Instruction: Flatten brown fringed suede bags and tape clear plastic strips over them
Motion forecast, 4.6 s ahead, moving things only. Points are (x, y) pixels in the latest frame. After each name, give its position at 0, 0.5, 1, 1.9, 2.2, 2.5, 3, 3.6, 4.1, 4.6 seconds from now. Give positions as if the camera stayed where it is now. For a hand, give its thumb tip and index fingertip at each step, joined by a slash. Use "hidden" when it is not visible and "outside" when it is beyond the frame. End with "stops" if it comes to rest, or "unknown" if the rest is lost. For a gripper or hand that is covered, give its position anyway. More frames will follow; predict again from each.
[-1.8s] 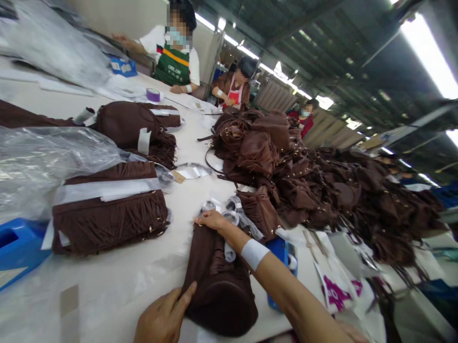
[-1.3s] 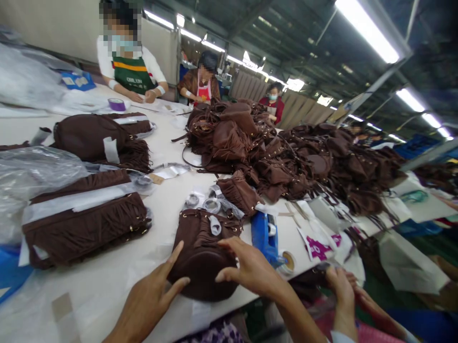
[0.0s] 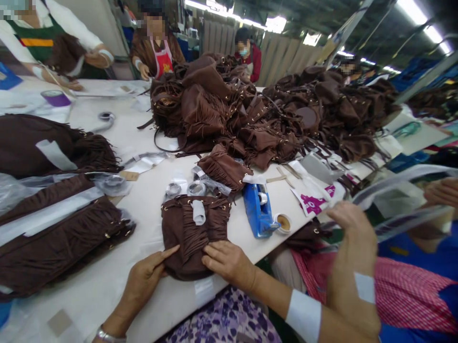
brown fringed suede bag: (195, 235) (195, 237) (199, 234) (199, 232) (199, 230) (203, 228) (207, 230) (215, 233) (214, 232) (211, 237)
left hand: (166, 261)/(176, 248) (168, 258)/(178, 248) (208, 270)/(223, 254) (216, 267)/(227, 254) (217, 275)/(228, 257) (216, 273)/(230, 256) (219, 269)/(227, 246) (240, 208)/(229, 204) (236, 202)/(225, 205) (237, 206)/(227, 201)
right hand: (210, 265)/(201, 262) (209, 276)/(202, 270) (208, 279)/(209, 275) (224, 199)/(226, 204) (220, 196)/(222, 202) (233, 203)/(230, 200) (235, 262)/(232, 248) (231, 264)/(228, 251) (230, 260)/(227, 254) (229, 259)/(226, 257)

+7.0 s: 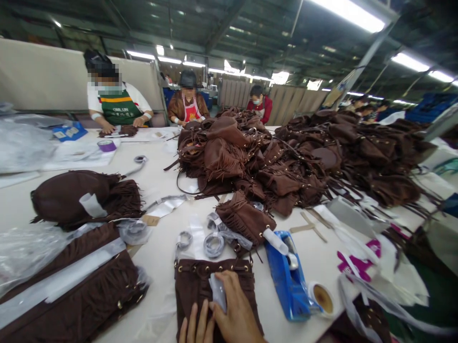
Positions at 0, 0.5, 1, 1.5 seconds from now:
brown fringed suede bag: (213, 300) (206, 268) stops
right hand: (221, 307)/(215, 278) (223, 258)/(217, 256) (203, 258)/(211, 265) (210, 250)/(213, 262)

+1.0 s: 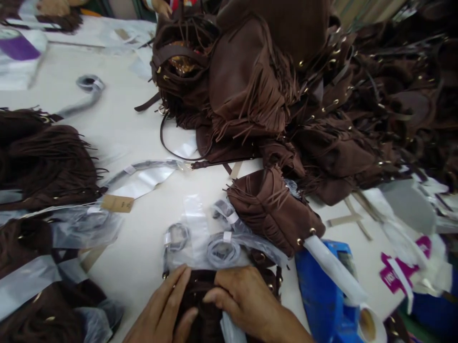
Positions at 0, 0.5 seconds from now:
brown fringed suede bag: (208, 310) (212, 301)
right hand: (207, 294)/(222, 301) (221, 277)/(224, 287)

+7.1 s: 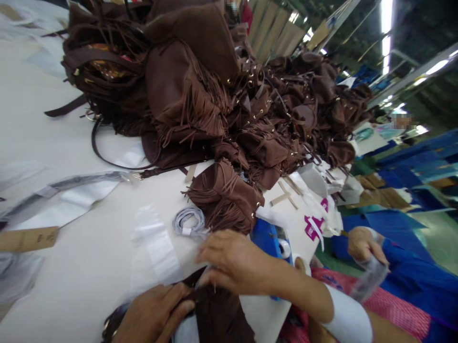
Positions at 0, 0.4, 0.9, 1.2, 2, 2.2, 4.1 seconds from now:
brown fringed suede bag: (204, 316) (193, 331) (192, 338) outside outside outside outside
left hand: (190, 309)/(192, 303) (188, 311)/(185, 311) (186, 309)/(185, 312) (185, 308)/(179, 305) outside outside unknown
right hand: (208, 274)/(201, 257) (209, 340)/(195, 319) unknown

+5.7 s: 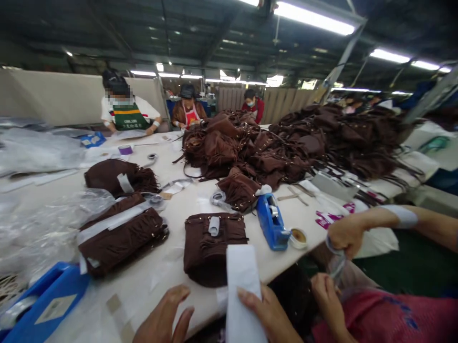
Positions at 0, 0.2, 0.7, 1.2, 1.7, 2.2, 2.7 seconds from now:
white rectangular padding sheet: (243, 291) (245, 297) (247, 310) (258, 290) (223, 281) (219, 276) (220, 273)
left hand: (195, 306)/(198, 282) (212, 268)/(215, 242) (227, 259)/(233, 251) (244, 236)/(239, 240) (197, 265)/(192, 241) (197, 270)/(190, 251) (196, 269)/(191, 255)

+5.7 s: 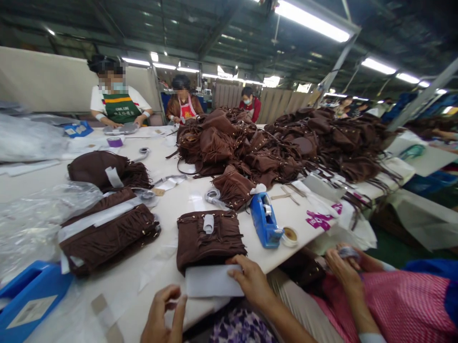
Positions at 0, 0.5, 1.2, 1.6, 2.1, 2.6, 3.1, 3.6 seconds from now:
white rectangular padding sheet: (213, 280) (217, 271) (217, 274) (216, 275) (219, 273) (227, 274) hidden hidden
left hand: (187, 297)/(180, 286) (198, 267)/(194, 253) (191, 267)/(200, 256) (194, 268)/(211, 253) (209, 283)/(212, 256) (203, 281)/(208, 267) (204, 282)/(206, 275) (202, 282)/(205, 276)
right hand: (233, 271)/(228, 267) (236, 265)/(241, 256) (245, 259)/(245, 252) (228, 279)/(231, 268) (237, 277)/(238, 271) (244, 273)/(242, 263) (238, 275)/(225, 267) (222, 278)/(213, 266)

